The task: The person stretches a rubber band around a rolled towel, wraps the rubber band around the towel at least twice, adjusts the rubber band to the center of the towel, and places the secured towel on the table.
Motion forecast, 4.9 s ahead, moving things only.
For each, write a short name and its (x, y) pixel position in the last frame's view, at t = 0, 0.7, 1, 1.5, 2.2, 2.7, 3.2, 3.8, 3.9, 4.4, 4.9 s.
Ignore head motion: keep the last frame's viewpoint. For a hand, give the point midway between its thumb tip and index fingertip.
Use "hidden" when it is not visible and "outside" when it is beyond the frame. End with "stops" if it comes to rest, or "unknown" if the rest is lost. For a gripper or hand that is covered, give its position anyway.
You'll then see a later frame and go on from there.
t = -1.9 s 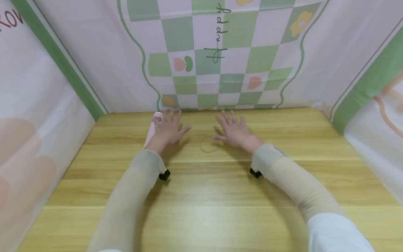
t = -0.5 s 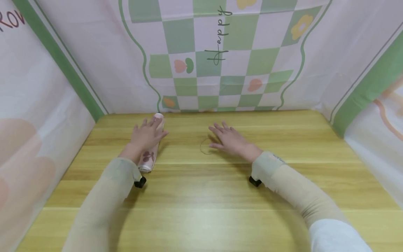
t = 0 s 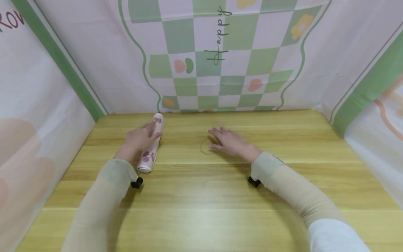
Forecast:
thin brown rubber band: (208, 146) (208, 146) (208, 146) (209, 146) (209, 146) (209, 146) (209, 145) (210, 145) (210, 145) (211, 143) (212, 139)
left hand: (167, 125) (164, 127) (162, 129) (159, 131) (163, 138) (165, 141) (164, 140) (164, 137) (164, 135) (166, 131) (172, 132)
right hand: (217, 138) (220, 138) (221, 137) (222, 138) (223, 140) (222, 139) (221, 138) (221, 136) (220, 135) (221, 133) (221, 130)

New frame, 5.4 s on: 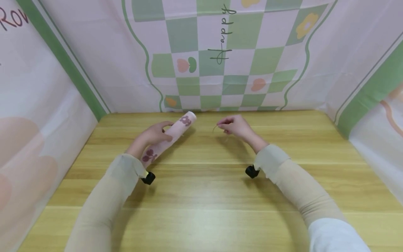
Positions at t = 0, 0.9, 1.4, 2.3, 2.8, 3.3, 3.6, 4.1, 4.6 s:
rolled pink floral towel: (168, 139) (179, 139) (184, 143) (184, 143) (186, 143) (186, 141) (186, 141) (184, 138) (182, 137)
thin brown rubber band: (216, 132) (217, 129) (214, 129) (211, 130) (208, 132) (205, 132) (204, 131) stops
left hand: (181, 131) (190, 135) (194, 139) (195, 140) (196, 140) (196, 137) (197, 136) (196, 133) (194, 130)
right hand: (227, 125) (228, 120) (225, 121) (219, 125) (216, 125) (213, 125) (212, 125) (212, 126) (214, 130)

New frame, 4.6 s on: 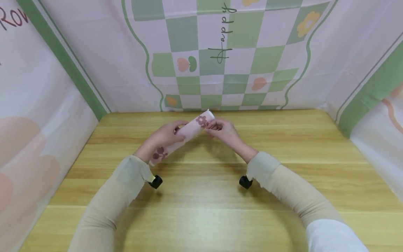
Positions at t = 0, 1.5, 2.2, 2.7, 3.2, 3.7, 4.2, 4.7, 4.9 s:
rolled pink floral towel: (183, 137) (182, 136) (180, 137) (180, 139) (179, 140) (175, 136) (173, 135) (169, 134) (168, 133)
thin brown rubber band: (204, 127) (200, 127) (197, 130) stops
left hand: (195, 130) (198, 133) (201, 133) (204, 122) (204, 124) (198, 116) (193, 113) (189, 111) (189, 111)
right hand: (215, 130) (211, 132) (208, 135) (207, 138) (206, 139) (209, 137) (214, 140) (216, 143) (217, 142)

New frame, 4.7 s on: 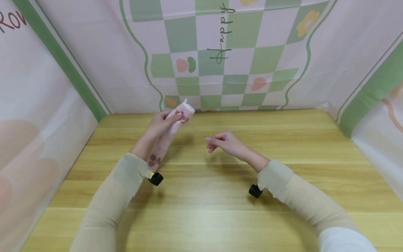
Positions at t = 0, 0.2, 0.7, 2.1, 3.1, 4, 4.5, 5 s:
rolled pink floral towel: (169, 135) (167, 134) (166, 133) (170, 132) (180, 133) (189, 136) stops
thin brown rubber band: (195, 128) (194, 128) (195, 127) (203, 122) (206, 114) (213, 119) (210, 120) (209, 122)
left hand: (189, 112) (188, 111) (186, 111) (188, 109) (199, 108) (212, 118) (211, 118) (214, 126)
right hand: (216, 144) (217, 143) (221, 145) (239, 136) (226, 111) (237, 107) (230, 108) (222, 114)

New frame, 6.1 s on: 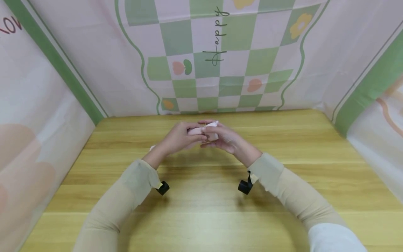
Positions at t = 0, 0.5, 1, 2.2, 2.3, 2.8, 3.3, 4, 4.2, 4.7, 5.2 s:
rolled pink floral towel: (191, 132) (190, 130) (187, 139) (186, 139) (186, 139) (183, 139) (178, 138) (174, 136) stops
thin brown rubber band: (203, 130) (200, 127) (198, 122) (200, 123) (200, 123) (200, 125) (199, 128) (198, 131) (198, 132) (200, 135) (203, 135)
left hand: (215, 134) (213, 131) (208, 126) (207, 121) (208, 122) (203, 118) (197, 116) (192, 115) stops
right hand: (209, 127) (208, 128) (215, 124) (213, 132) (214, 132) (213, 133) (217, 140) (219, 146) stops

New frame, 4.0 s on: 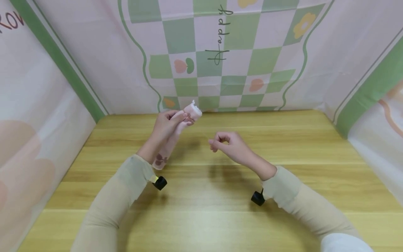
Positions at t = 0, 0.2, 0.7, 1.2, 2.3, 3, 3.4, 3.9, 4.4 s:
rolled pink floral towel: (176, 135) (174, 136) (173, 136) (173, 135) (176, 134) (180, 136) (179, 133) (181, 131) (186, 132)
thin brown rubber band: (200, 130) (200, 131) (202, 134) (205, 134) (206, 130) (207, 126) (207, 120) (209, 117) (211, 116)
left hand: (194, 114) (193, 114) (192, 114) (192, 113) (195, 114) (198, 115) (197, 111) (197, 108) (205, 111)
right hand: (221, 146) (221, 148) (221, 148) (222, 146) (232, 143) (237, 135) (237, 132) (234, 122) (235, 111)

